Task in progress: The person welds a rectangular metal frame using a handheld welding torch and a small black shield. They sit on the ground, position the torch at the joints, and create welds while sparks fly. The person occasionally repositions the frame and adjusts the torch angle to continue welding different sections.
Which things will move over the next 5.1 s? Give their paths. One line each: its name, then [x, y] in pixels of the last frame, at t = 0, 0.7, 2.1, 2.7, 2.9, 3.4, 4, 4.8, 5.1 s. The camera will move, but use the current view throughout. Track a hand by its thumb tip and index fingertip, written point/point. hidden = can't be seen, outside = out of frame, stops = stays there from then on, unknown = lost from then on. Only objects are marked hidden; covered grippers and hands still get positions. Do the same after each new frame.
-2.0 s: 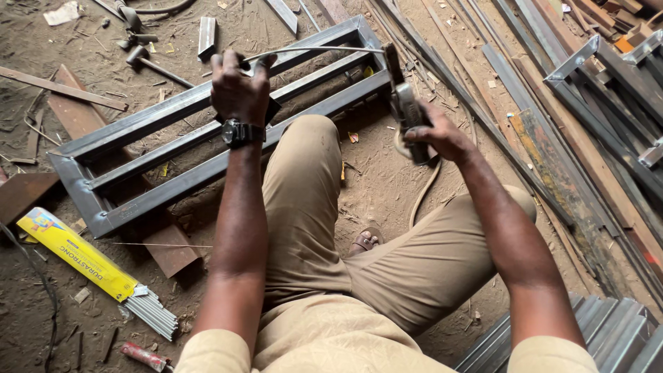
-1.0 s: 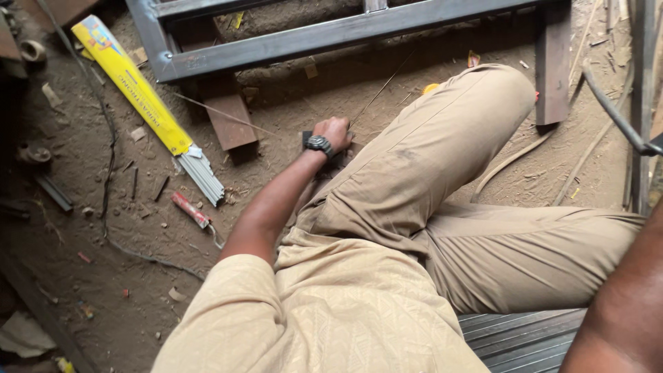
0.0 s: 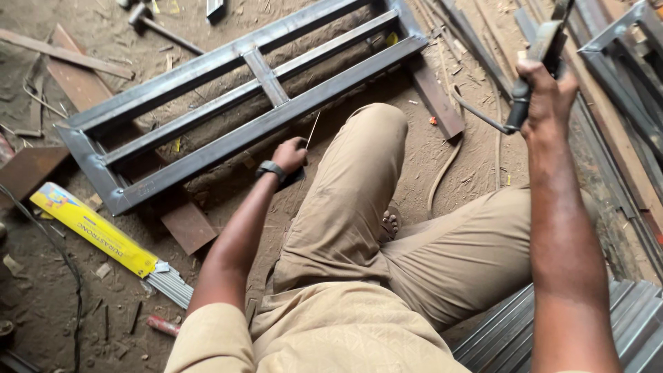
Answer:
welding torch (electrode holder with rod): [539, 60] outside outside [492, 8] [481, 93] [465, 135] [497, 7] stops
small black welding shield: [293, 176] [205, 44] [354, 29] outside outside [388, 12] outside [388, 24] [390, 34]
thin copper filler wire: [310, 138] hidden outside outside outside outside outside outside outside
left hand: [303, 151]/[305, 144] outside outside/[369, 3] outside outside outside outside outside outside
right hand: [521, 65]/[532, 57] [572, 14]/outside outside [482, 41]/[485, 45] [488, 110]/[477, 107] [480, 137]/[471, 146] [401, 45]/[386, 58] [447, 11]/[436, 31] [427, 36]/[419, 48]

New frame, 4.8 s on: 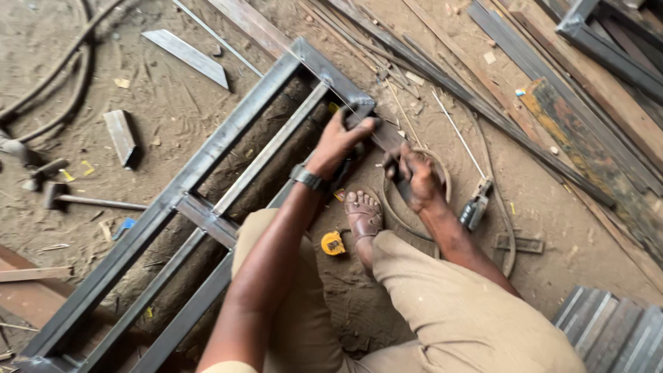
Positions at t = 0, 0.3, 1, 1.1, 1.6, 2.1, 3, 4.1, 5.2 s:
welding torch (electrode holder with rod): [476, 206] [476, 206] [476, 206] [476, 206] [476, 206] [476, 206] [478, 202] [362, 62] [346, 68]
small black welding shield: [348, 164] [354, 171] [335, 155] [339, 161] [337, 165] [310, 154] [313, 150] [321, 146] [323, 148]
thin copper filler wire: [359, 166] [382, 158] [364, 158] [356, 161] [371, 151] [305, 85] [312, 75] [310, 72] [311, 69]
left hand: [367, 124]/[360, 110] [368, 115]/[377, 114] [315, 98]/[357, 96] [325, 100]/[362, 97] [325, 108]/[370, 95] [319, 116]/[320, 122] [323, 118]/[316, 124] [325, 113]/[320, 119] [325, 114]/[321, 120]
right hand: [409, 144]/[404, 166] [394, 158]/[389, 172] [398, 154]/[403, 182] [393, 153]/[401, 180] [392, 146]/[401, 172] [446, 176]/[464, 168] [481, 209]/[481, 205] [393, 137]/[434, 88] [376, 156]/[418, 100]

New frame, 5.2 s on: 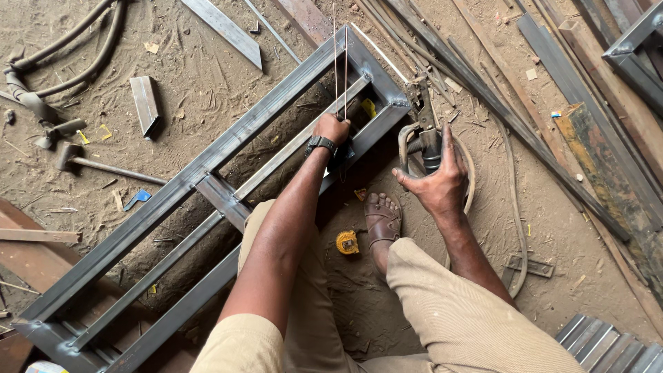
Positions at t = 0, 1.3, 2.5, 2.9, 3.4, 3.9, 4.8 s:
right hand: [397, 175]/[450, 126] [391, 174]/[446, 125] [391, 172]/[446, 123] [394, 173]/[450, 122] [412, 173]/[468, 117] [409, 172]/[464, 116] [409, 176]/[452, 113]

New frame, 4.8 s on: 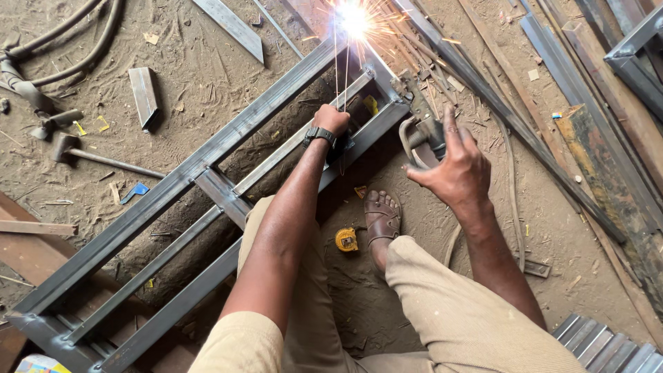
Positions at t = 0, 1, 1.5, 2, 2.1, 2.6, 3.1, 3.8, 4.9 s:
welding torch (electrode holder with rod): [425, 122] [428, 103] [428, 102] [426, 104] [426, 104] [427, 105] [430, 106] [427, 107] [489, 44]
right hand: [408, 172]/[453, 108] [404, 154]/[461, 93] [405, 154]/[462, 92] [403, 155]/[459, 92] [405, 156]/[457, 94] [404, 158]/[459, 94] [406, 157]/[464, 94] [403, 158]/[459, 96] [453, 83]/[519, 2]

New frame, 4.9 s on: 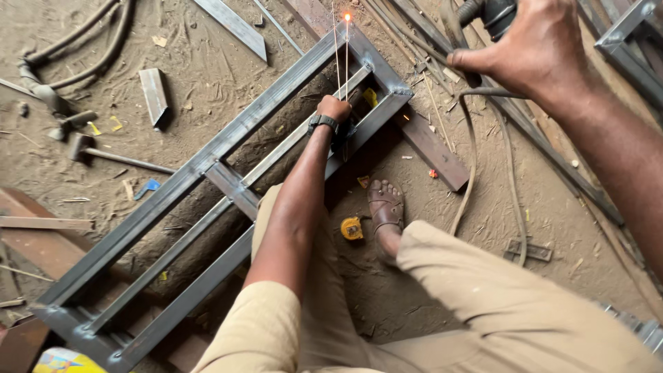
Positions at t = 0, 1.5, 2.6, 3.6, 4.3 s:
welding torch (electrode holder with rod): [487, 16] [411, 90] stops
right hand: [452, 58]/outside [378, 133]/[434, 95] [380, 131]/[438, 95] [382, 134]/[438, 96] [381, 137]/[437, 100]

